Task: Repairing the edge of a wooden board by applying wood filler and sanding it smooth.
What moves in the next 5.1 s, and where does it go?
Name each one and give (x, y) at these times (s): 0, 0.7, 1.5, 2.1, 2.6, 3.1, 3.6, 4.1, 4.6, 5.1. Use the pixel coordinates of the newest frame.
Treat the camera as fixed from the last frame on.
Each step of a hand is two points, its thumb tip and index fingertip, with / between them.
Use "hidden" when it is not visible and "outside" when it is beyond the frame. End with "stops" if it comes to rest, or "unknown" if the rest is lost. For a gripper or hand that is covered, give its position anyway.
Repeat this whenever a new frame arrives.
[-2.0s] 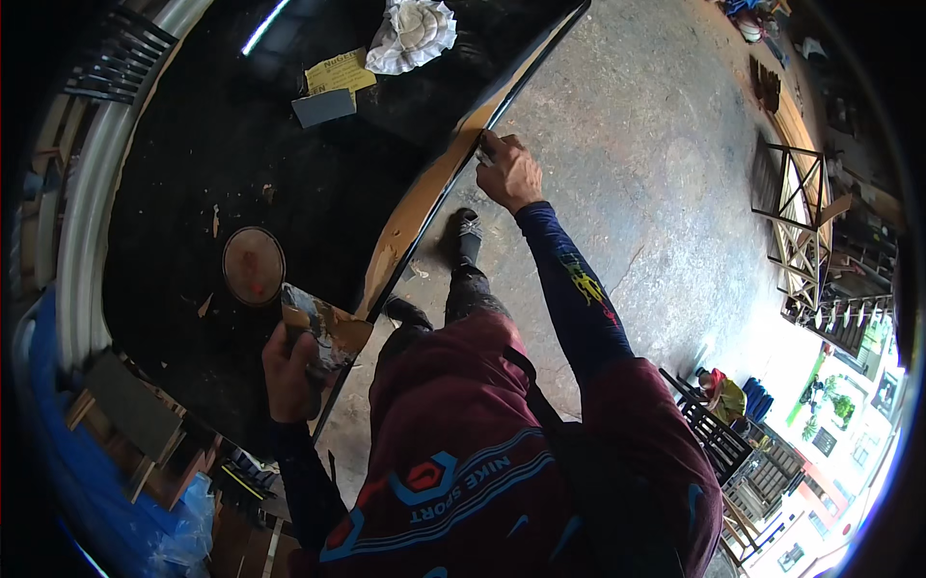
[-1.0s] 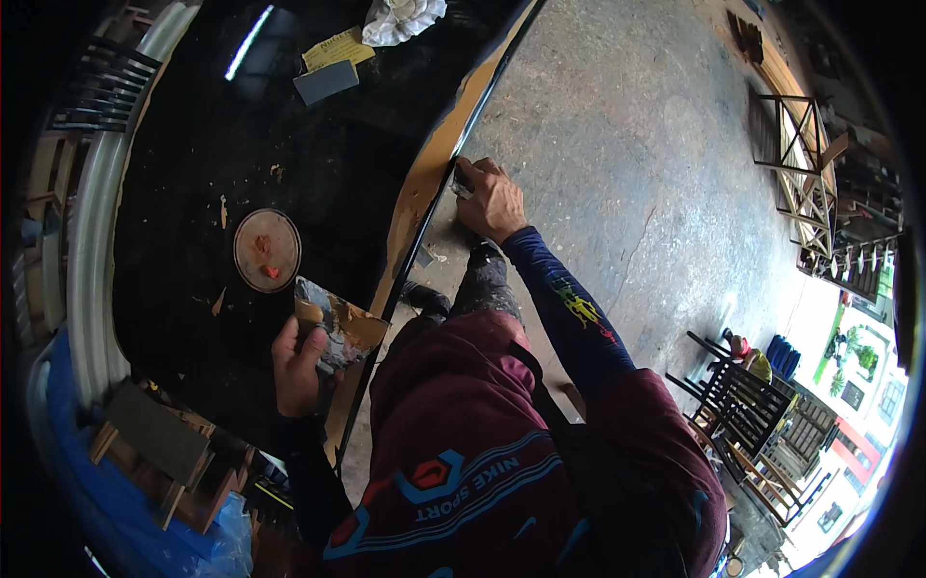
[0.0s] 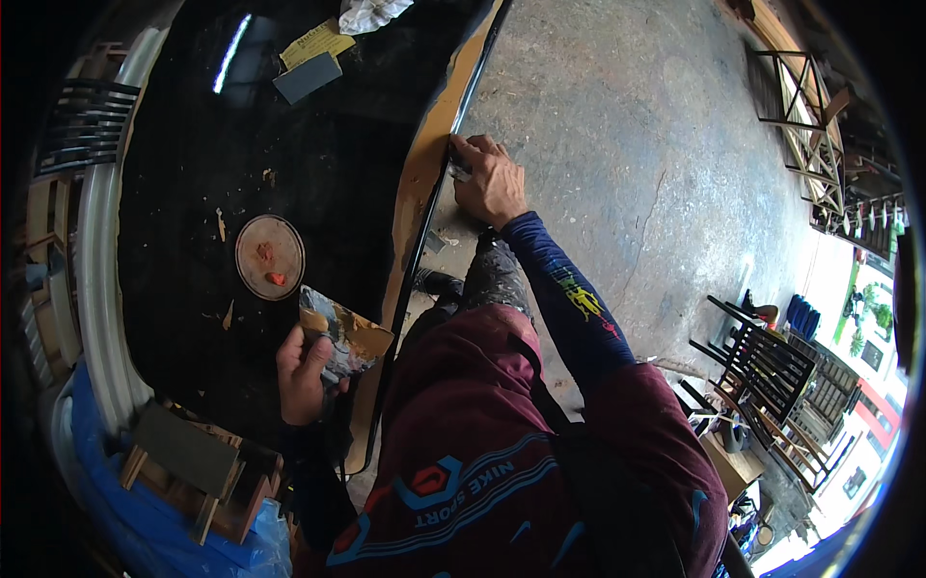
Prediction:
wide putty knife with blue handle: (343, 334) (342, 337) (378, 298) (339, 299) (364, 290) (360, 216) (455, 187) (440, 170) (421, 207) (422, 120)
flat rectangular metal scraper: (459, 166) (446, 212) (445, 225) (411, 294) (436, 246) (533, 129) (508, 35) (537, 45) (517, 64) (495, 92)
left hand: (324, 332)/(333, 324) (325, 338)/(331, 327) (359, 296)/(361, 295) (322, 304)/(329, 295) (348, 293)/(347, 287) (334, 213)/(340, 216) (435, 185)/(438, 185) (423, 162)/(426, 170) (397, 202)/(403, 203) (415, 119)/(421, 129)
right hand: (466, 181)/(455, 137) (449, 227)/(439, 181) (460, 274)/(417, 261) (439, 355)/(391, 350) (442, 313)/(404, 289) (543, 137)/(536, 106) (503, 61)/(477, 27) (517, 49)/(493, 25) (494, 78)/(471, 51) (495, 133)/(451, 95)

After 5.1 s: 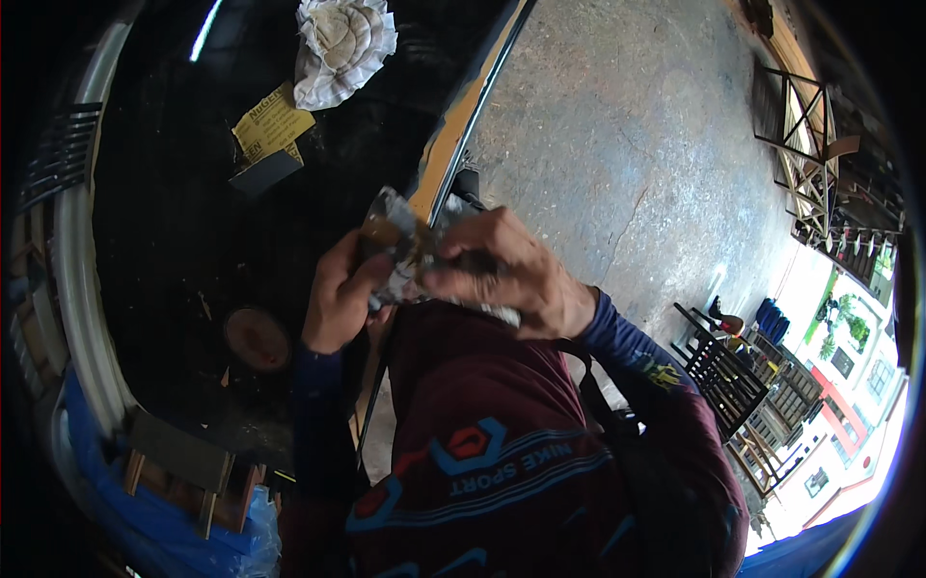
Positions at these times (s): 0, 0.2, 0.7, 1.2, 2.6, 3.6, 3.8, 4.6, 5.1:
wide putty knife with blue handle: (395, 243) (397, 255) (356, 278) (374, 265) (510, 198) (512, 179) (512, 179) (515, 207) (571, 184)
flat rectangular metal scraper: (470, 260) (504, 198) (521, 101) (479, 185) (508, 108) (504, 105) (504, 106) (580, 169) (620, 76)
left hand: (388, 251)/(394, 246) (380, 254)/(391, 236) (332, 266)/(342, 248) (355, 260)/(360, 249) (502, 215)/(501, 195) (504, 189)/(495, 173) (503, 190)/(498, 174) (506, 224)/(491, 208) (558, 195)/(543, 172)
right hand: (467, 295)/(424, 290) (510, 245)/(469, 228) (514, 121)/(481, 87) (490, 203)/(455, 175) (517, 160)/(478, 153) (513, 162)/(470, 149) (511, 161)/(470, 149) (601, 172)/(575, 176) (624, 22)/(573, 7)

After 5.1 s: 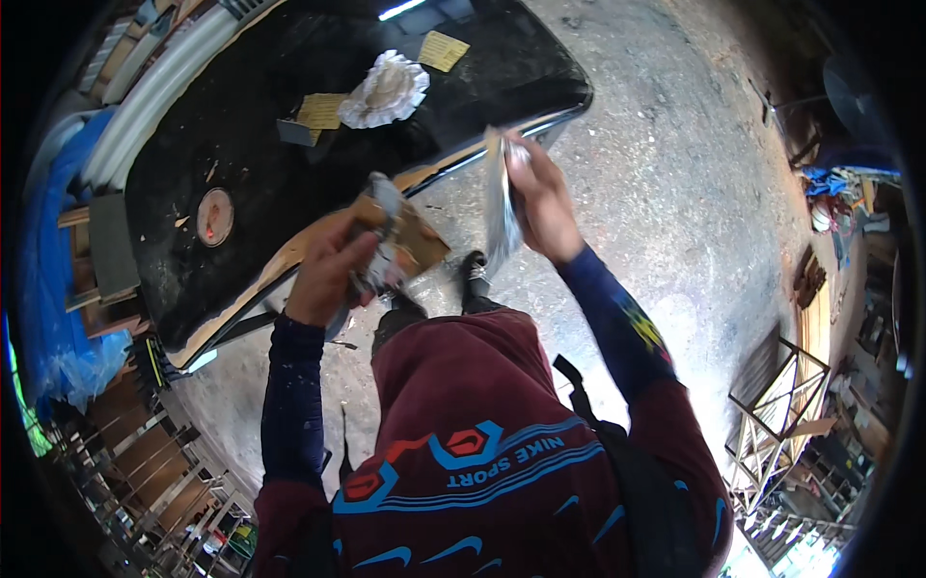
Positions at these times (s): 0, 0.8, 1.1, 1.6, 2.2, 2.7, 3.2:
wide putty knife with blue handle: (395, 236) (409, 211) (403, 204) (414, 201) (386, 124) (350, 95) (345, 134)
flat rectangular metal scraper: (501, 195) (499, 216) (490, 243) (514, 185) (486, 184) (487, 202) (498, 190)
left hand: (372, 229)/(386, 220) (387, 205)/(400, 200) (390, 206)/(397, 199) (402, 194)/(401, 196) (376, 113)/(381, 121) (340, 85)/(353, 91) (337, 121)/(358, 124)
right hand: (516, 150)/(502, 133) (500, 191)/(501, 165) (498, 247)/(489, 245) (484, 230)/(451, 207) (487, 194)/(486, 167) (461, 205)/(462, 174) (477, 184)/(477, 163)

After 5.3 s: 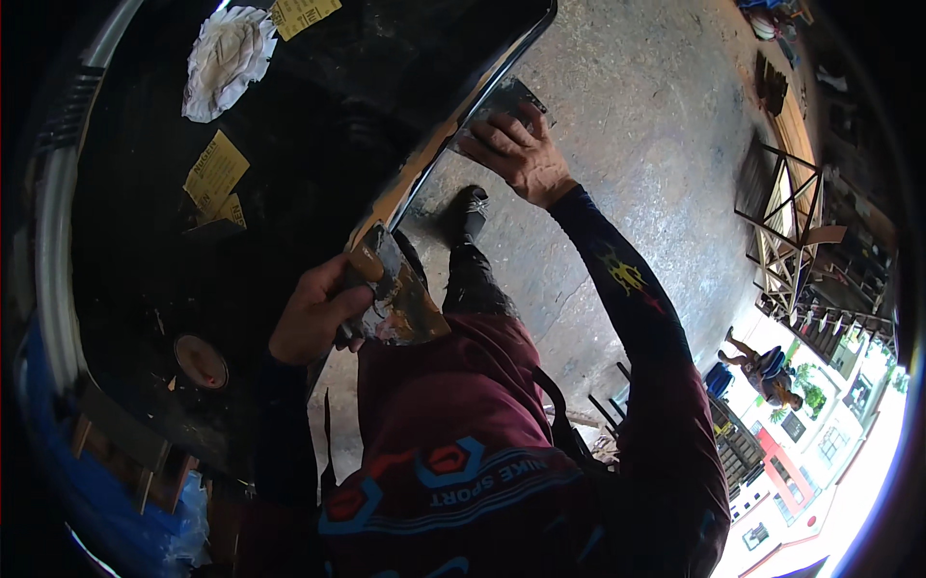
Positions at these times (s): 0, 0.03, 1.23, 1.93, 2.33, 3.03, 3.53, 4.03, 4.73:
wide putty knife with blue handle: (394, 296) (394, 297) (414, 235) (341, 254) (342, 255) (342, 255) (346, 255) (384, 239) (306, 278)
flat rectangular metal scraper: (506, 114) (505, 115) (496, 236) (485, 142) (479, 141) (474, 139) (476, 142) (477, 243) (515, 108)
left hand: (366, 289)/(378, 258) (367, 290)/(379, 260) (397, 233)/(399, 228) (318, 247)/(327, 248) (321, 253)/(328, 252) (321, 255)/(329, 252) (326, 254)/(332, 250) (363, 239)/(367, 232) (284, 282)/(292, 271)
right hand: (496, 161)/(455, 144) (496, 159)/(454, 144) (511, 242)/(505, 205) (474, 192)/(435, 171) (467, 194)/(428, 172) (466, 194)/(428, 174) (464, 194)/(433, 173) (494, 246)/(474, 208) (499, 147)/(469, 124)

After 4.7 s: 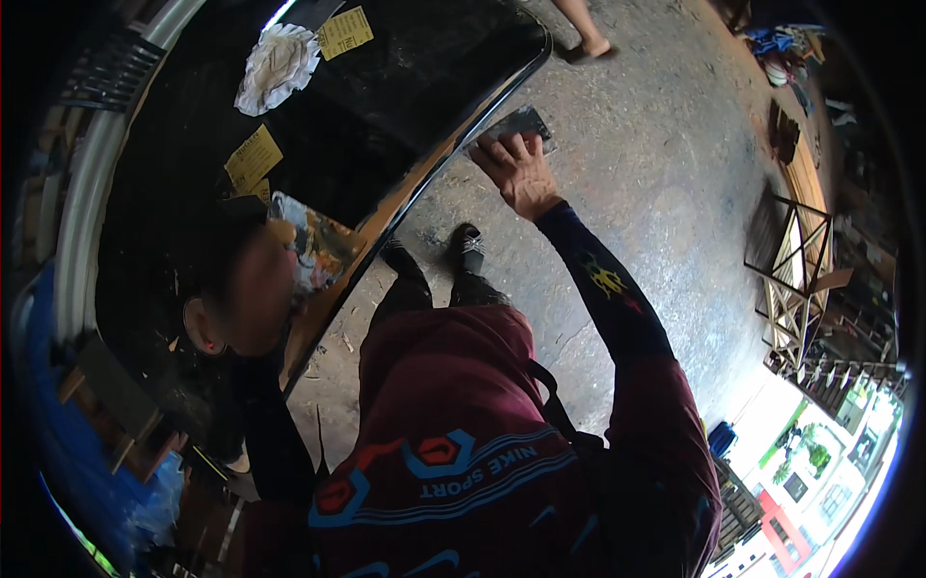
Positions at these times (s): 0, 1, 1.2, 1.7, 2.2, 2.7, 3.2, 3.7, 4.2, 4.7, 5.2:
wide putty knife with blue handle: (311, 247) (346, 269) (324, 274) (326, 347) (282, 366) (299, 371) (305, 368) (331, 320) (297, 337) (291, 353) (308, 409)
flat rectangular metal scraper: (511, 136) (497, 133) (513, 144) (509, 137) (466, 173) (458, 171) (458, 170) (371, 338) (350, 300) (329, 373) (402, 381)
left hand: (292, 245)/(300, 241) (326, 272)/(329, 262) (308, 281)/(310, 269) (311, 349)/(313, 339) (266, 370)/(270, 355) (283, 375)/(286, 361) (289, 371)/(293, 358) (314, 326)/(318, 317) (283, 340)/(280, 327) (277, 355)/(281, 341) (298, 411)/(302, 402)
right hand: (495, 170)/(470, 148) (486, 176)/(461, 163) (502, 170)/(478, 150) (500, 141)/(485, 113) (457, 212)/(425, 198) (455, 205)/(418, 193) (453, 201)/(416, 191) (374, 347)/(357, 318) (356, 346)/(316, 332) (349, 419)/(313, 402) (410, 410)/(373, 401)

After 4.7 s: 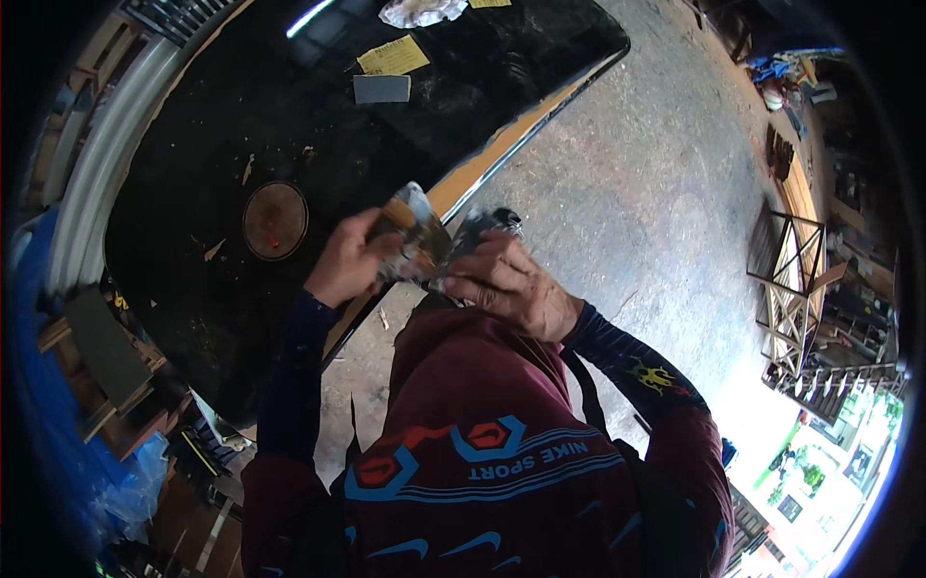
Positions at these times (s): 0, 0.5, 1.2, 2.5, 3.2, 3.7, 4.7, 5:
wide putty knife with blue handle: (411, 236) (418, 306) (285, 343) (286, 331) (287, 328) (289, 323) (332, 368) (359, 343)
flat rectangular metal scraper: (477, 241) (537, 272) (429, 343) (409, 324) (427, 307) (391, 348) (383, 391) (445, 397)
left hand: (396, 233)/(399, 224) (407, 305)/(408, 299) (270, 342)/(278, 338) (277, 325)/(282, 324) (278, 321)/(283, 321) (279, 317)/(284, 317) (320, 363)/(324, 352) (347, 351)/(340, 335)
right hand: (481, 309)/(449, 276) (531, 317)/(501, 297) (433, 367)/(412, 337) (380, 327)/(376, 297) (402, 314)/(391, 278) (364, 355)/(357, 318) (388, 405)/(386, 383) (439, 418)/(441, 396)

